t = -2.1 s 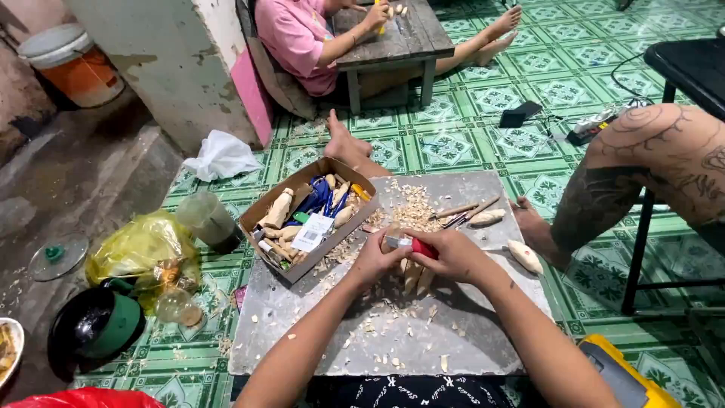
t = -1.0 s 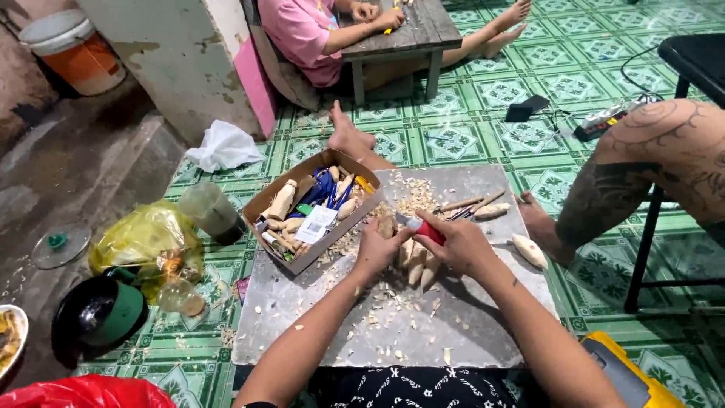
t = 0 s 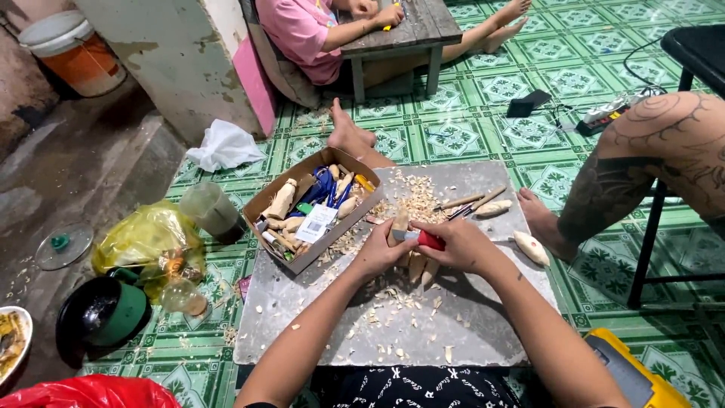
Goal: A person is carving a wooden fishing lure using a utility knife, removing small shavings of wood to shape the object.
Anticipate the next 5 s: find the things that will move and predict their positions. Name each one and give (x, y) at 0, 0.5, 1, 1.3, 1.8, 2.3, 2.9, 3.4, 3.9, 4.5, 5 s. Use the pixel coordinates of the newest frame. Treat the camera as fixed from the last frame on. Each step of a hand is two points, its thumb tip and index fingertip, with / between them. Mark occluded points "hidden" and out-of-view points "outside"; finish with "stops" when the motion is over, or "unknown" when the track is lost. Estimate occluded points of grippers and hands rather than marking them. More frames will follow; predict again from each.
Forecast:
carved wooden lure body: (398, 229) (397, 231) (397, 231) (397, 231) (398, 230) (393, 230) (384, 223) (380, 221) (386, 230) (395, 232) (399, 228)
left hand: (419, 243)/(411, 230) (423, 242)/(409, 237) (424, 239)/(408, 235) (422, 244)/(409, 238) (424, 241)/(405, 237) (426, 237)/(406, 237) (412, 223)/(392, 231) (381, 211)/(391, 223) (381, 214)/(392, 225) (399, 232)/(406, 226) (417, 244)/(412, 235)

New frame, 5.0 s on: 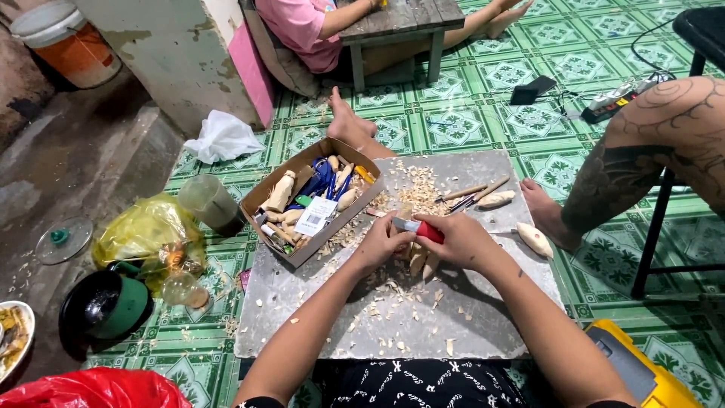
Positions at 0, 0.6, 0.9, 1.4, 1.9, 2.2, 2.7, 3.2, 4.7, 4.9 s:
red utility knife: (424, 230) (426, 226) (426, 224) (426, 227) (426, 230) (425, 227) (426, 218) (430, 213) (423, 235) (424, 234)
left hand: (420, 236)/(415, 226) (424, 224)/(411, 226) (420, 224)/(404, 227) (425, 232)/(411, 230) (422, 235)/(409, 227) (424, 226)/(408, 225) (417, 218)/(403, 222) (406, 216)/(403, 216) (420, 246)/(409, 238) (421, 243)/(405, 242)
right hand: (418, 240)/(414, 219) (423, 238)/(415, 210) (423, 235)/(418, 208) (422, 237)/(415, 211) (421, 243)/(411, 217) (422, 240)/(415, 214) (419, 231)/(417, 201) (423, 225)/(424, 199) (420, 247)/(414, 228) (420, 246)/(412, 223)

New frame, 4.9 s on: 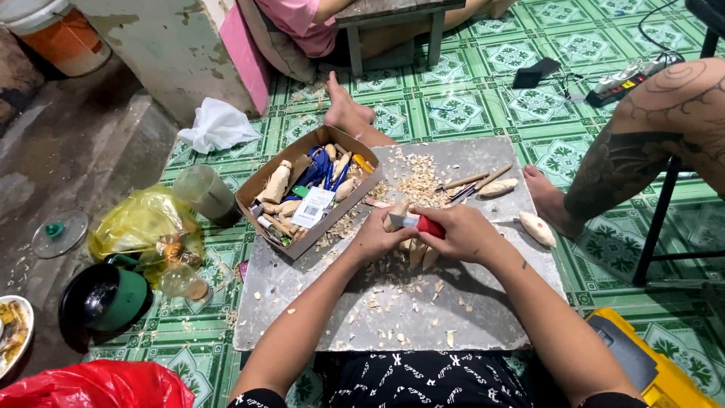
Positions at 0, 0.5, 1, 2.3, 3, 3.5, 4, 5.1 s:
red utility knife: (424, 224) (428, 208) (426, 208) (423, 224) (423, 227) (426, 225) (428, 218) (423, 224)
left hand: (420, 234)/(404, 232) (415, 215)/(398, 227) (416, 217)/(412, 214) (426, 231)/(414, 221) (424, 234)/(412, 224) (425, 239)/(417, 219) (427, 222)/(409, 224) (426, 236)/(413, 221)
right hand: (419, 237)/(411, 213) (425, 221)/(420, 194) (422, 221)/(416, 190) (422, 237)/(410, 210) (422, 240)/(412, 217) (423, 239)/(415, 215) (426, 231)/(419, 202) (421, 237)/(408, 208)

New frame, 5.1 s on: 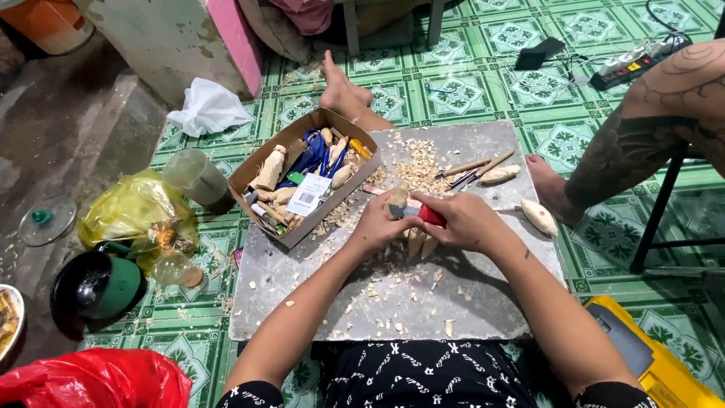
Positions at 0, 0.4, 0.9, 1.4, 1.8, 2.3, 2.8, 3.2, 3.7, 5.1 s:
red utility knife: (425, 213) (427, 210) (426, 213) (427, 212) (428, 203) (426, 204) (433, 197) (435, 196) (423, 212) (426, 213)
left hand: (427, 225)/(414, 209) (426, 218)/(407, 209) (425, 224)/(411, 211) (428, 225)/(414, 209) (431, 206)/(410, 205) (413, 193)/(403, 197) (390, 185)/(405, 196) (388, 189)/(402, 192) (421, 219)/(412, 207) (424, 223)/(402, 220)
right hand: (422, 226)/(409, 196) (426, 222)/(415, 194) (424, 224)/(412, 198) (422, 227)/(412, 199) (427, 215)/(419, 189) (423, 217)/(416, 188) (422, 208)/(421, 186) (426, 207)/(426, 188) (422, 226)/(416, 202) (426, 228)/(413, 199)

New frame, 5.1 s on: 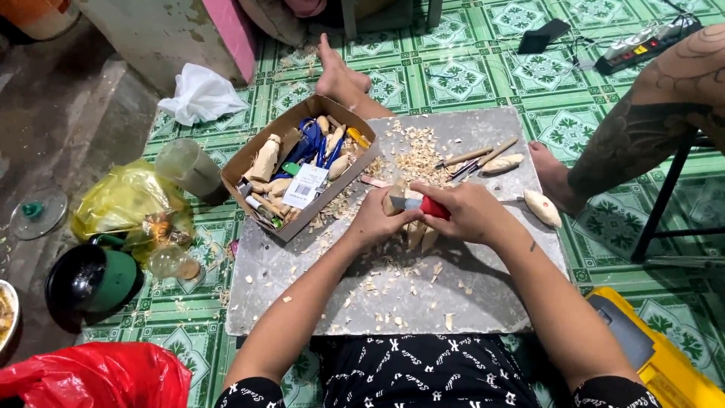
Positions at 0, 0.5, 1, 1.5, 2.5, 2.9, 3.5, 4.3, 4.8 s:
red utility knife: (426, 205) (429, 195) (429, 189) (425, 208) (427, 197) (428, 189) (426, 207) (429, 190) (429, 190)
carved wooden lure body: (393, 198) (391, 195) (387, 188) (395, 202) (388, 195) (382, 188) (396, 198) (381, 190) (387, 191)
left hand: (424, 215)/(401, 213) (433, 203)/(406, 211) (416, 193)/(401, 202) (423, 223)/(408, 211) (434, 204)/(406, 207) (421, 192)/(392, 203) (428, 217)/(409, 209) (420, 187)/(391, 201) (419, 202)/(402, 198)
right hand: (426, 220)/(413, 191) (428, 211)/(421, 180) (425, 203)/(421, 170) (419, 222)/(407, 195) (423, 212)/(417, 181) (427, 202)/(421, 168) (421, 219)/(408, 191) (424, 205)/(419, 167) (425, 205)/(417, 172)

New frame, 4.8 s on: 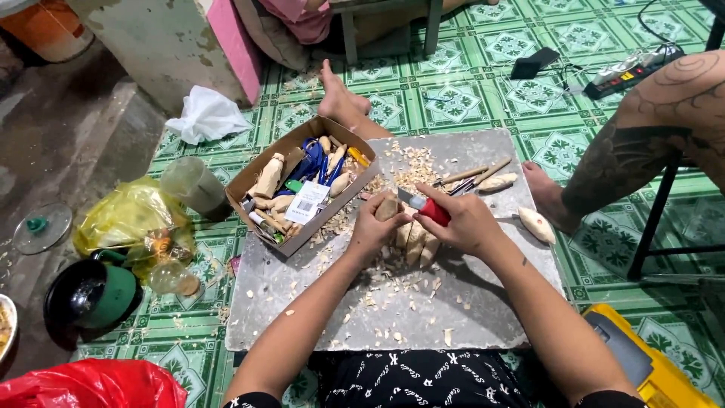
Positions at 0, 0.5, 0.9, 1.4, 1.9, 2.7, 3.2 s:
red utility knife: (427, 206) (421, 220) (424, 223) (426, 207) (428, 213) (424, 213) (430, 213)
left hand: (417, 218)/(401, 214) (420, 225)/(403, 210) (425, 234)/(402, 227) (418, 213)/(395, 224) (427, 228)/(406, 220) (429, 215)/(401, 220) (420, 221)/(402, 219)
right hand: (423, 220)/(415, 189) (418, 233)/(407, 205) (423, 238)/(408, 208) (423, 224)/(417, 193) (425, 225)/(417, 196) (422, 226)/(417, 192) (427, 226)/(430, 206)

